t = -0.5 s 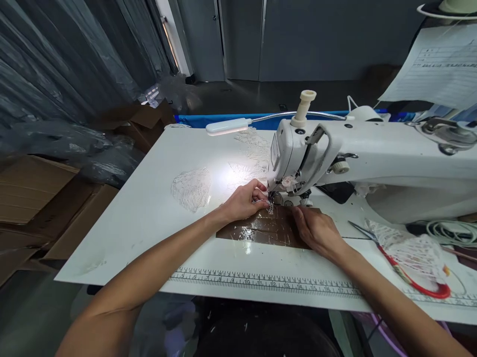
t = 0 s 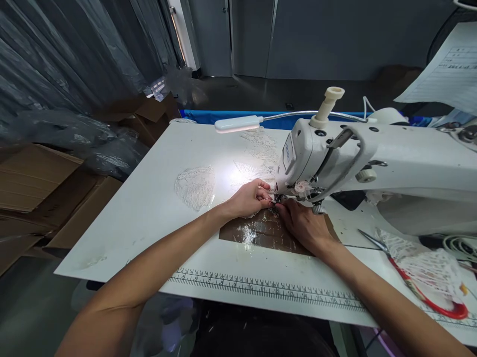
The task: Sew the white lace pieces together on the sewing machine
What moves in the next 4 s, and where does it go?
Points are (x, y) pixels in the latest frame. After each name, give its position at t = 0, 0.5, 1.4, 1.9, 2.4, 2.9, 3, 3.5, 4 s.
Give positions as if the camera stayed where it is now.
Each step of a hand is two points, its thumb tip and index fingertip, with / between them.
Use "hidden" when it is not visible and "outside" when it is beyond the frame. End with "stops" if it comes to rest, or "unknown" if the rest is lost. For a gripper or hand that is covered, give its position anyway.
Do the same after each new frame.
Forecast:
left hand: (271, 204)/(270, 193) (271, 203)/(270, 192) (271, 211)/(270, 214) (272, 213)/(271, 216) (273, 213)/(271, 216) (270, 220)/(271, 219) (270, 221)/(270, 220) (269, 222)/(269, 215) (270, 221)/(274, 208)
right hand: (279, 206)/(283, 207) (277, 203)/(282, 207) (290, 213)/(285, 212) (291, 222)/(277, 211) (288, 225)/(275, 213) (286, 227)/(275, 215) (286, 227)/(275, 216) (289, 225)/(277, 210) (287, 219)/(281, 212)

